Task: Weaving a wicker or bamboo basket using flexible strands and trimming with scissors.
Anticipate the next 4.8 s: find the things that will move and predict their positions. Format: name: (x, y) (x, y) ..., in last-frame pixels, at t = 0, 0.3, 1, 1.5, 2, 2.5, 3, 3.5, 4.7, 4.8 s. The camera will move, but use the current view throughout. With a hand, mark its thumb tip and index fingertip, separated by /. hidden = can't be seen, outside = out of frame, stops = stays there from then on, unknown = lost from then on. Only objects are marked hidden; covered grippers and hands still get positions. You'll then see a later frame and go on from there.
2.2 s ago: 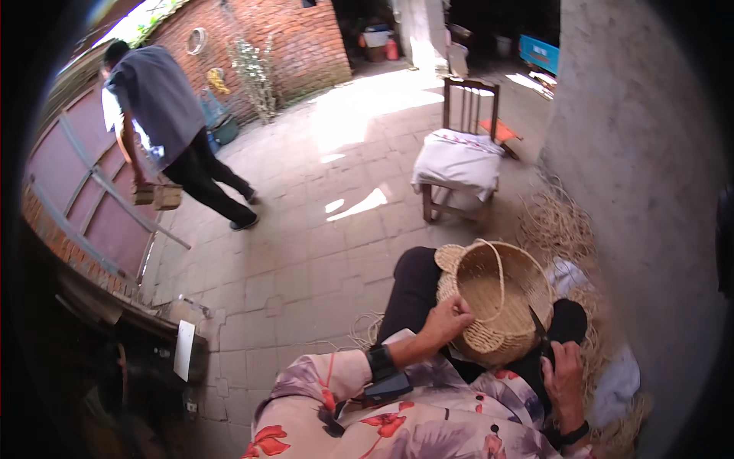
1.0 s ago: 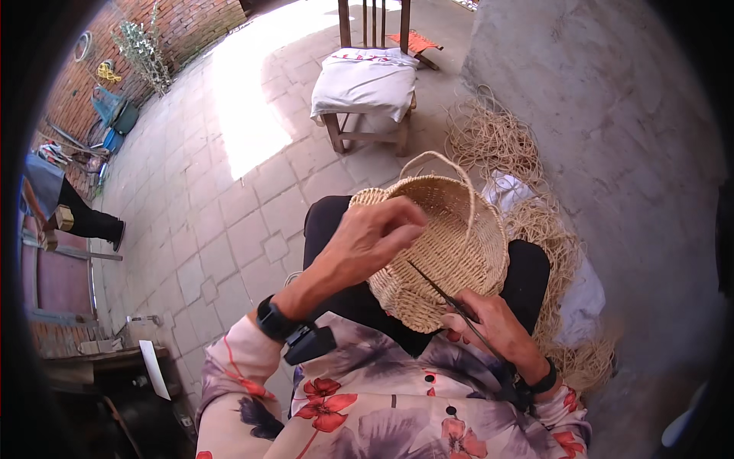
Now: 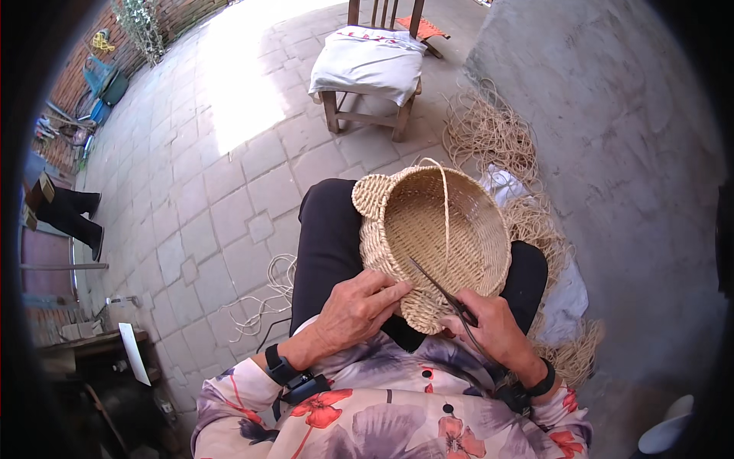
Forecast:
dark metal scissors: (455, 303) (478, 298) (467, 306) (468, 305) (468, 307) (472, 289) (496, 284) (476, 281) (463, 267) (463, 267)
right hand: (442, 325)/(460, 311) (476, 329)/(478, 286) (472, 333)/(469, 297) (477, 328)/(472, 294) (480, 332)/(472, 299) (489, 302)/(486, 291) (513, 311)/(512, 283) (494, 294)/(488, 276) (485, 271)/(479, 258) (485, 271)/(480, 257)

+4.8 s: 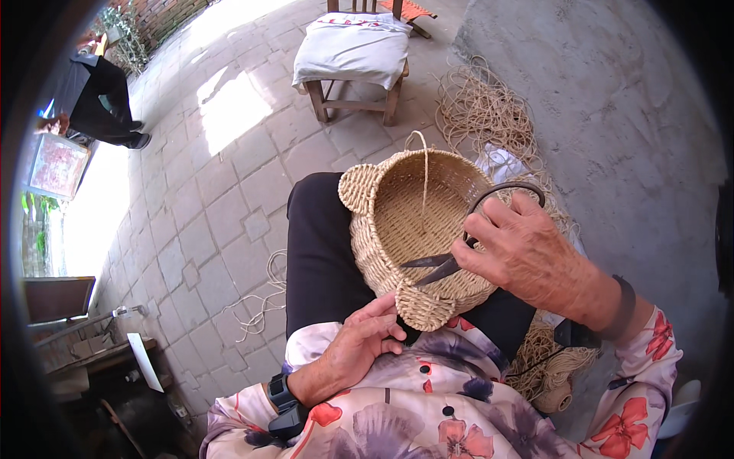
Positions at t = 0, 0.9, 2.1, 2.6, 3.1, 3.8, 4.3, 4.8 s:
round woven basket with ears: (427, 234) (426, 233) (447, 233) (433, 233) (433, 233) (440, 226) (454, 232) (454, 232)
dark metal scissors: (458, 259) (452, 270) hidden hidden hidden (559, 278) (504, 239) (503, 231)
long straw-colored weaving strand: (425, 155) (425, 155) (405, 153) (334, 122) (229, 182) (230, 195) stops
left hand: (393, 319)/(406, 296) (393, 317)/(404, 296) (383, 175)/(389, 156) (343, 90)/(343, 91) (210, 135)/(196, 114) (390, 185)/(412, 147) (402, 206)/(428, 167) (403, 209)/(426, 165)
right hand: (482, 262)/(475, 248) (475, 274)/(473, 264) (508, 307)/(511, 298) (493, 319)/(493, 307) (479, 324)/(477, 321) (544, 284)/(559, 273) (491, 259)/(518, 236) (492, 248)/(520, 221)

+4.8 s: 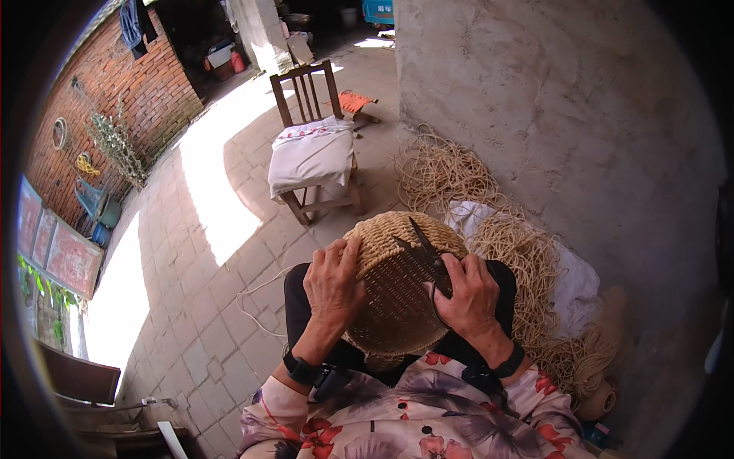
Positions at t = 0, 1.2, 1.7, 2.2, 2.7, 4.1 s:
round woven basket with ears: (404, 285) (398, 270) (397, 287) (395, 283) (396, 280) (391, 287)
dark metal scissors: (437, 270) (487, 229) (484, 234) (474, 225) stops
left hand: (352, 277)/(356, 240) (324, 257)/(319, 224) (326, 261)/(312, 219) (335, 226)/(344, 203) (375, 307)/(385, 291) (396, 330)/(406, 325)
right hand: (434, 286)/(446, 256) (465, 258)/(493, 225) (475, 266)/(488, 228) (469, 247)/(478, 217) stops

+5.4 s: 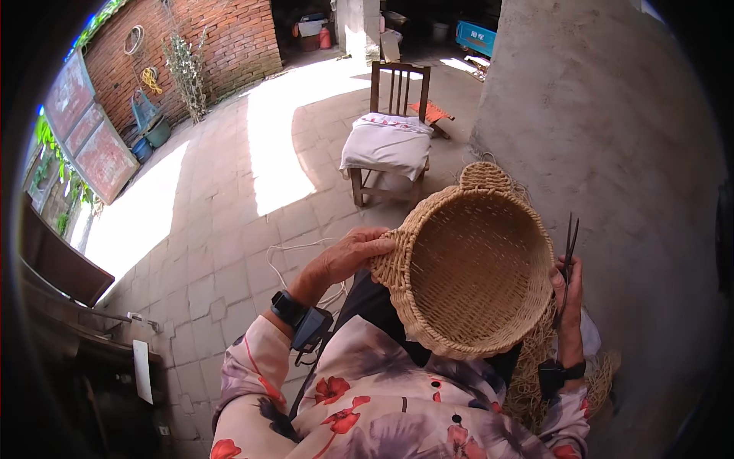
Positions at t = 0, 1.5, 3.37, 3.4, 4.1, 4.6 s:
round woven basket with ears: (473, 270) (459, 273) stops
dark metal scissors: (568, 264) (552, 260) stops
left hand: (392, 245)/(404, 246) (364, 291)/(369, 299) (372, 306)/(374, 299) (374, 307)/(376, 298) (386, 309)/(385, 304) (395, 309)/(391, 296)
right hand: (553, 267)/(559, 259) (537, 275)/(549, 254) (536, 272)/(546, 254) (536, 272)/(546, 254) (536, 277)/(546, 256) (536, 280)/(546, 257)

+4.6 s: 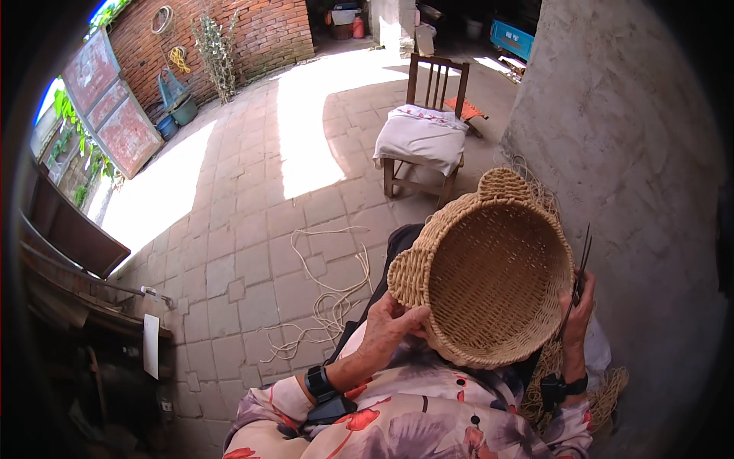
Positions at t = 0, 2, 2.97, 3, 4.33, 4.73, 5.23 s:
round woven basket with ears: (491, 279) (483, 279) (463, 263) (465, 260) (542, 349) (550, 340) (594, 348)
dark metal scissors: (580, 279) (578, 291) (561, 287) (561, 288) (534, 389) (544, 382) (553, 380)
left hand: (426, 308)/(422, 293) (409, 309)/(407, 309) (402, 281)/(395, 258) (399, 275)/(394, 257) (422, 246)/(426, 241) stops
right hand: (564, 292)/(576, 270) (560, 308)/(580, 284) (544, 301)/(571, 280) (543, 299)/(571, 279) (539, 376)/(537, 376) (558, 373)/(551, 373) (556, 370)/(553, 375)

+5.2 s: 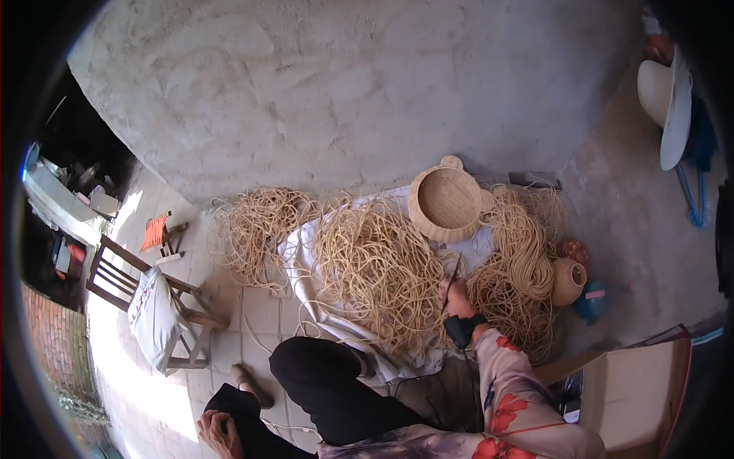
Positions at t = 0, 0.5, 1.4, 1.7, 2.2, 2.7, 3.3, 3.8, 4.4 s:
dark metal scissors: (450, 286) (441, 317) (446, 253) (482, 263) (501, 275) (391, 354) (396, 306) (387, 351) (380, 357)
left hand: (229, 424)/(227, 421) (230, 424)/(227, 422) (228, 420)/(226, 417) (228, 423)/(225, 419) (222, 429)/(221, 428) (227, 444)/(225, 442) (226, 439)/(224, 437) stops
right hand: (440, 279)/(443, 285) (432, 304)/(434, 305) (443, 257)/(445, 258) (480, 265)/(479, 264) (496, 278)/(500, 274) (398, 358)/(398, 351) (397, 314)/(401, 305) (386, 361)/(392, 354) (385, 370)/(390, 363)

